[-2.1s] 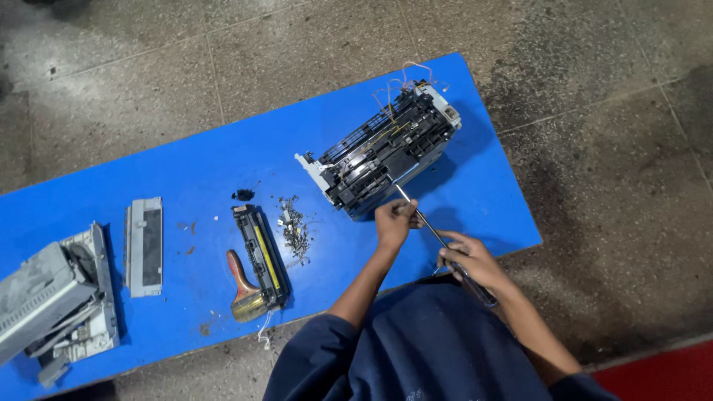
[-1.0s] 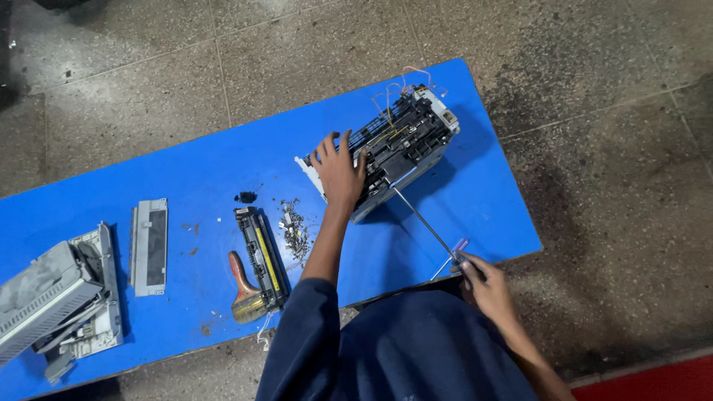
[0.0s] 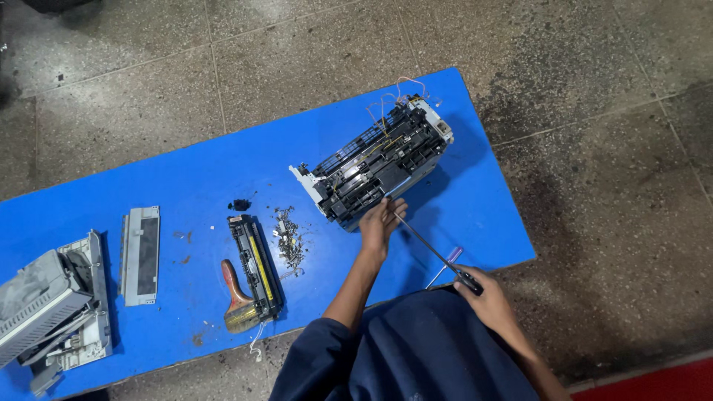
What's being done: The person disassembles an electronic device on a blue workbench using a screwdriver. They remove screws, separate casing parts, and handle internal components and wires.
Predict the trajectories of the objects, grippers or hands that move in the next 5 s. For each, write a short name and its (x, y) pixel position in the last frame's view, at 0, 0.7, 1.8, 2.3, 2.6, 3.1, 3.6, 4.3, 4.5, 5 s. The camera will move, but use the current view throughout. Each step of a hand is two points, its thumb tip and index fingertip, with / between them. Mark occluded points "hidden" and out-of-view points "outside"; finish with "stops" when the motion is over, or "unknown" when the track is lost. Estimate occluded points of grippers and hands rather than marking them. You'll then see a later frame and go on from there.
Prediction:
long dark-handled screwdriver: (433, 248) (442, 242) (450, 230) stops
small gray plastic bracket with pad: (391, 178) (386, 182) (410, 215) (419, 219) (424, 217) (396, 245) (340, 270) hidden hidden hidden
left hand: (384, 201)/(394, 199) (378, 198)/(385, 197) (412, 234)/(410, 219) (412, 239)/(411, 222) (359, 238)/(362, 236) (361, 251)/(362, 244) (325, 261)/(349, 250) (328, 214)/(291, 191) (371, 213)/(356, 137) (359, 220)/(366, 143)
right hand: (456, 285)/(456, 266) (462, 247)/(454, 235) (431, 220)/(426, 211) (432, 223)/(434, 200) (437, 219)/(437, 199) (413, 246)/(406, 233) (358, 264)/(355, 252) (425, 172)/(387, 120) (429, 172)/(371, 124) (439, 172)/(379, 129)

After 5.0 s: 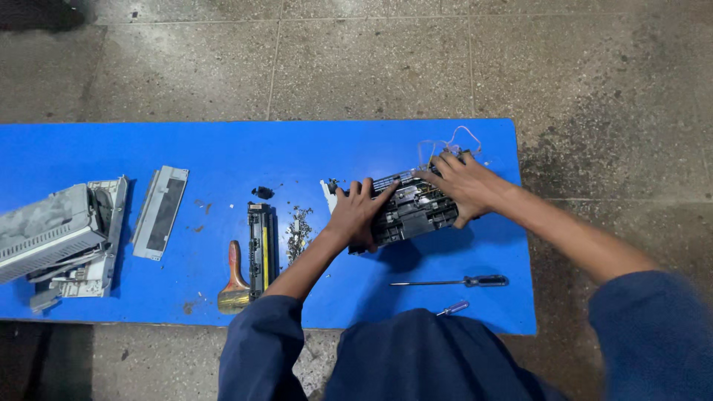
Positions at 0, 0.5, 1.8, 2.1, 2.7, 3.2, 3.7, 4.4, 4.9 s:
black printer chassis with wires: (407, 204) (409, 200) (400, 201) (399, 199) (400, 201) (398, 201) (396, 200) (403, 199) (393, 197)
left hand: (368, 251)/(396, 179) (375, 246)/(393, 177) (336, 213)/(325, 192) (334, 212)/(325, 191) (349, 239)/(335, 225) (343, 236)/(334, 229) (341, 235)/(327, 226) (351, 235)/(338, 225) (343, 240)/(336, 226)
right hand: (461, 229)/(413, 169) (444, 234)/(399, 177) (381, 251)/(342, 198) (385, 247)/(344, 199) (383, 249)/(342, 201) stops

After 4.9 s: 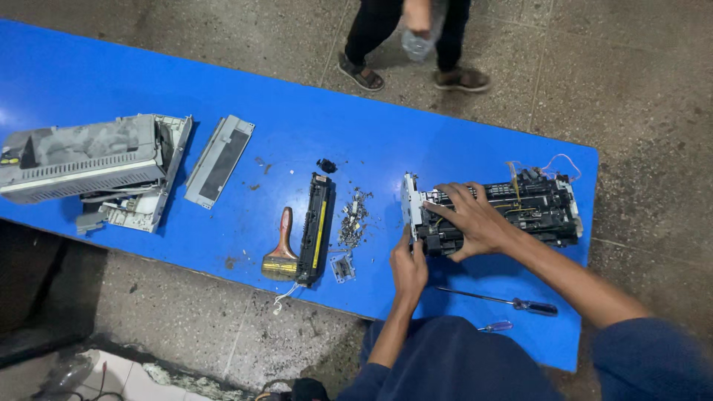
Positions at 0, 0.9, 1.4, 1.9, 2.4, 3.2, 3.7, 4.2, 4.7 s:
black printer chassis with wires: (494, 213) (490, 222) (497, 224) (497, 225) (499, 216) (495, 224) stops
left hand: (418, 241)/(409, 224) (415, 176)/(403, 169) (414, 178)/(401, 171) (416, 181)/(404, 174) (416, 181)/(405, 174) (419, 179)/(409, 172) stops

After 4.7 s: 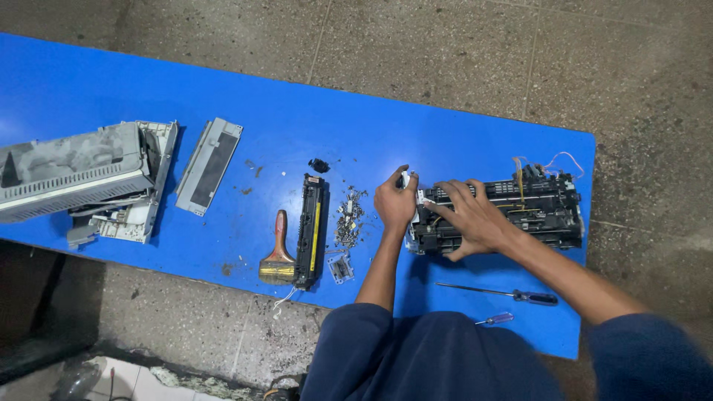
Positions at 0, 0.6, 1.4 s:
left hand: (415, 176)/(406, 166) (410, 175)/(400, 168) (452, 262)/(470, 190)
right hand: (452, 262)/(424, 202) (443, 262)/(420, 199) (559, 236)/(568, 228)

